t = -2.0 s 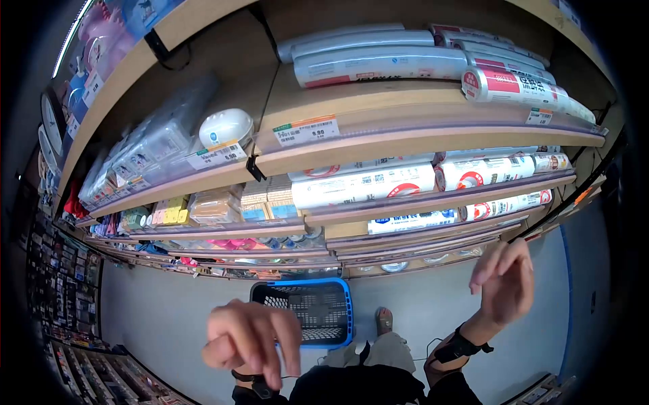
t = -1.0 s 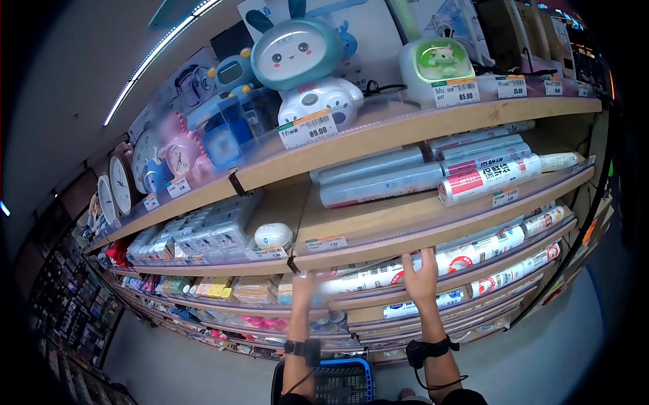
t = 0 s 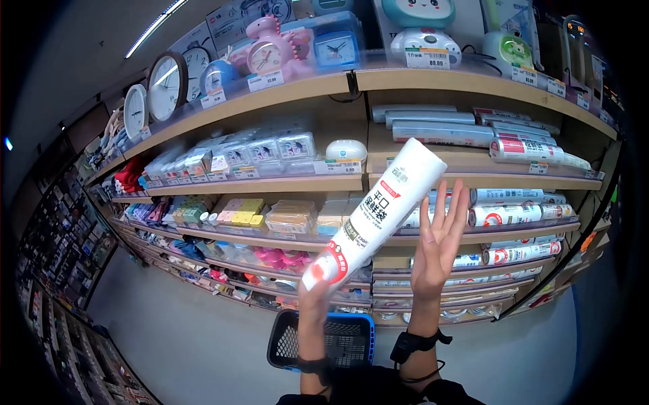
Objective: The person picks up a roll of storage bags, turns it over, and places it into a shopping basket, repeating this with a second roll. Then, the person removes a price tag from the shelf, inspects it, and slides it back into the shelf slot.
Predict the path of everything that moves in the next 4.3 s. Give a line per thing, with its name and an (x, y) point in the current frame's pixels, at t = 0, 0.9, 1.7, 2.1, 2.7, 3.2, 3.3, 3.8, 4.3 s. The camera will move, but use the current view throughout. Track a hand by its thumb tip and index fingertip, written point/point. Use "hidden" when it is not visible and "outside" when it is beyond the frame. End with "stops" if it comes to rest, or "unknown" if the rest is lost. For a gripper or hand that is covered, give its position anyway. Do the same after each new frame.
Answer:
white storage bag roll with red label: (373, 217) (346, 238) (346, 264) (352, 293) (345, 291) (334, 297) stops
left hand: (323, 279)/(329, 258) (312, 338)/(314, 290) (277, 326)/(329, 316) (251, 323)/(311, 300) (295, 333)/(284, 292) (264, 336)/(260, 284) (259, 331)/(257, 283) (234, 322)/(253, 285) (235, 319)/(251, 285)
right hand: (424, 232)/(461, 191) (320, 306)/(337, 261) (339, 319)/(335, 283) (366, 294)/(367, 262) (391, 298)/(379, 273) (381, 304)/(376, 276) (384, 300)/(378, 272) (413, 291)/(399, 263) (414, 299)/(408, 270)

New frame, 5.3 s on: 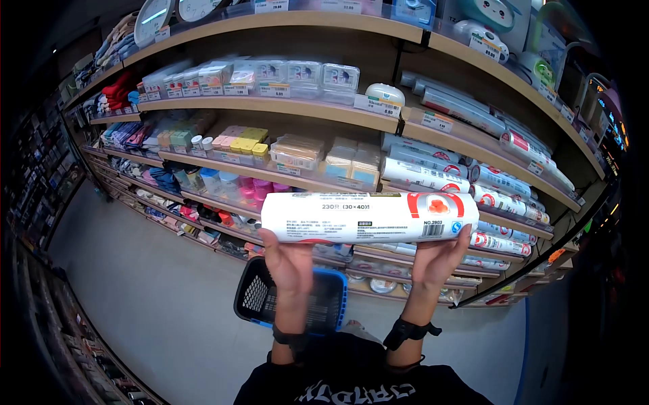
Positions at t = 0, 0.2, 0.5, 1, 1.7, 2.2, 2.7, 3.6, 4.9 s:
white storage bag roll with red label: (369, 217) (369, 215) (371, 213) (384, 220) (371, 219) (373, 221) (376, 223) (383, 233) (356, 267)
left hand: (256, 232)/(277, 199) (256, 228)/(279, 199) (265, 227)/(287, 199) (311, 249)/(313, 206) (290, 249)/(298, 207) (276, 248)/(294, 208) (264, 252)/(286, 210) (265, 258)/(285, 215) (358, 286)/(316, 236)
right hand: (471, 227)/(456, 201) (469, 223)/(454, 198) (470, 219)/(454, 196) (469, 219)/(452, 199) (464, 214)/(446, 193) (471, 218)/(453, 195) (478, 224)/(460, 199) (484, 245)/(468, 219) (369, 212)/(347, 213)

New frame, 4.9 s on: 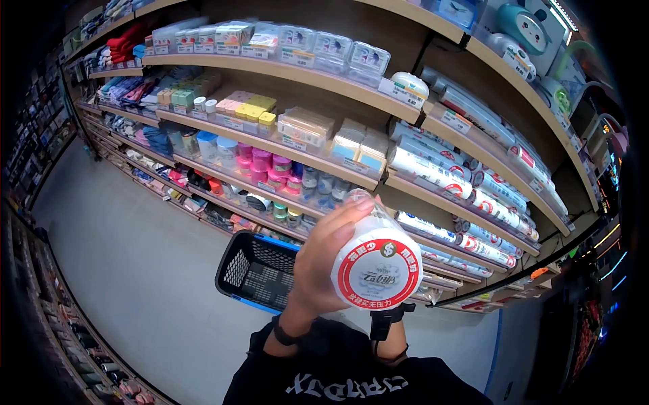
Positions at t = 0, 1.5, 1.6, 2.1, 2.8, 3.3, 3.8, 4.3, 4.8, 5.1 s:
white storage bag roll with red label: (373, 253) (372, 253) (370, 254) (365, 252) (358, 224) (399, 219) (394, 247) (391, 251) (388, 248) (384, 244)
left hand: (384, 274)/(354, 215) (392, 285)/(352, 249) (392, 287)/(350, 249) (390, 283)/(335, 246) (378, 266)/(301, 217) (350, 244)/(328, 182) (379, 265)/(393, 215) (374, 265)/(388, 219) (377, 265)/(384, 216) (372, 262)/(376, 212)
right hand: (384, 198)/(362, 196) (387, 200)/(365, 198) (387, 200)/(365, 198) (387, 199)/(362, 195) (413, 207)/(383, 185) (369, 232)/(411, 193) (370, 245)/(399, 208) (367, 252)/(400, 210) (364, 254)/(397, 205) (359, 251)/(391, 205)

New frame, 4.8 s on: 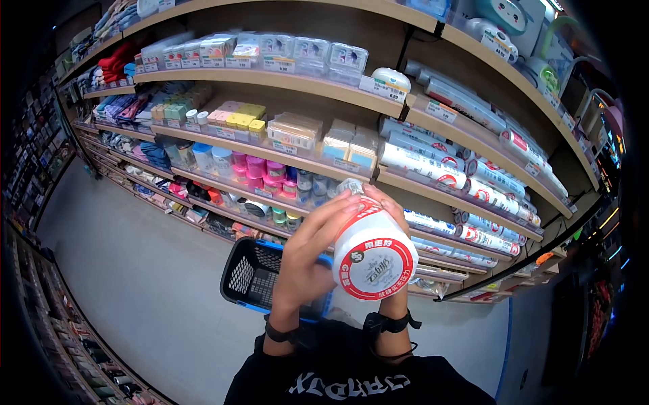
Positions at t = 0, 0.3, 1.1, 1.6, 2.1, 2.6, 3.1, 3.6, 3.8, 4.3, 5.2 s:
white storage bag roll with red label: (369, 241) (365, 237) (376, 216) (392, 206) (394, 220) (341, 234) (309, 285) (273, 294) (274, 284) (271, 284) (273, 274)
left hand: (359, 258)/(358, 209) (354, 256)/(350, 205) (344, 243)/(331, 193) (310, 201)/(312, 193) (320, 223)/(320, 225) (271, 242)/(269, 246) (273, 269)/(269, 272) (247, 285)/(247, 289) (250, 276)/(252, 280) (250, 274)/(250, 275) (243, 242)/(255, 240)
right hand: (347, 248)/(376, 198) (342, 246)/(370, 198) (357, 243)/(385, 187) (426, 211)/(426, 182) (458, 214)/(434, 189) (397, 216)/(374, 208) (355, 280)/(346, 285) (303, 287)/(300, 293) (298, 279)/(298, 285) (292, 285)/(293, 287) (307, 259)/(297, 259)

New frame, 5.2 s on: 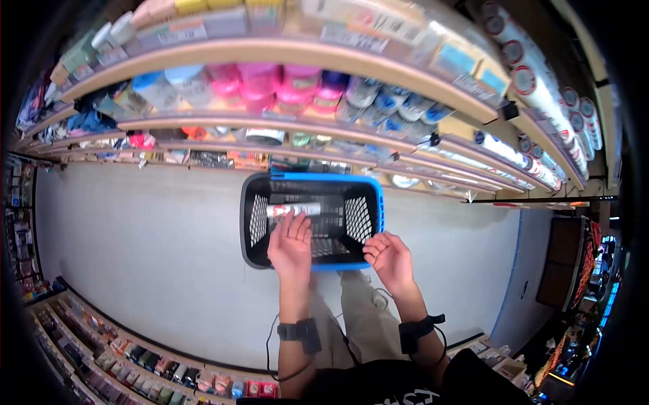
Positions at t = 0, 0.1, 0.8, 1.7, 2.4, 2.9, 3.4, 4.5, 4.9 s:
white storage bag roll with red label: (542, 101) (542, 101) (542, 101) (566, 119) (573, 215) (549, 252) (501, 285) (423, 373) (487, 322)
left hand: (277, 225)/(293, 212) (286, 213)/(306, 197) (550, 100)/(532, 78) (560, 95)/(548, 76) unknown
right hand: (390, 233)/(377, 237) (434, 239)/(422, 244) (584, 169)/(581, 160) (586, 163)/(585, 151) (606, 231)/(608, 209) (588, 266)/(595, 244) (568, 299)/(573, 264) (533, 337)/(522, 289) (482, 376)/(507, 288)

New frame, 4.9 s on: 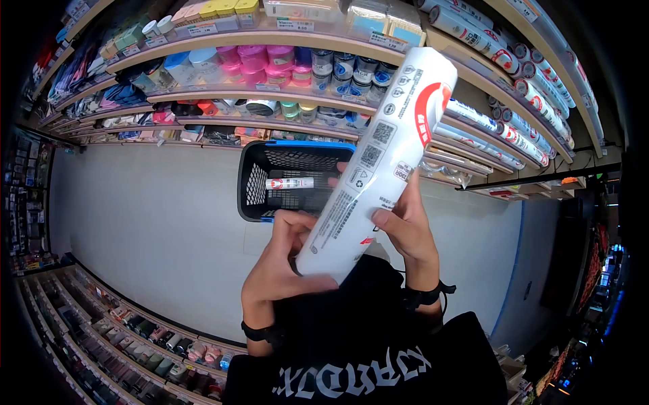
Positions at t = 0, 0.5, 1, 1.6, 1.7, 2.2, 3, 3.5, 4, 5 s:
white storage bag roll with red label: (377, 167) (329, 242) (294, 232) (308, 243) (311, 248) (317, 256) (314, 252) (320, 253) (337, 236) (327, 226)
left hand: (329, 281)/(310, 227) (239, 233)/(248, 187) (209, 276)/(188, 211) (182, 266)/(213, 225) (181, 261)/(216, 226) (182, 258)/(222, 251) (196, 247)/(229, 245) (193, 267)/(236, 223) (219, 263)/(255, 221) (241, 278)/(246, 214)
right hand: (379, 217)/(395, 143) (386, 209)/(338, 208) (469, 212)/(411, 176) (447, 202)/(409, 180) (450, 201)/(408, 184) (461, 211)/(425, 195) (460, 201)/(421, 192) (477, 217)/(440, 185) (469, 217)/(455, 181) (442, 186)/(425, 171)

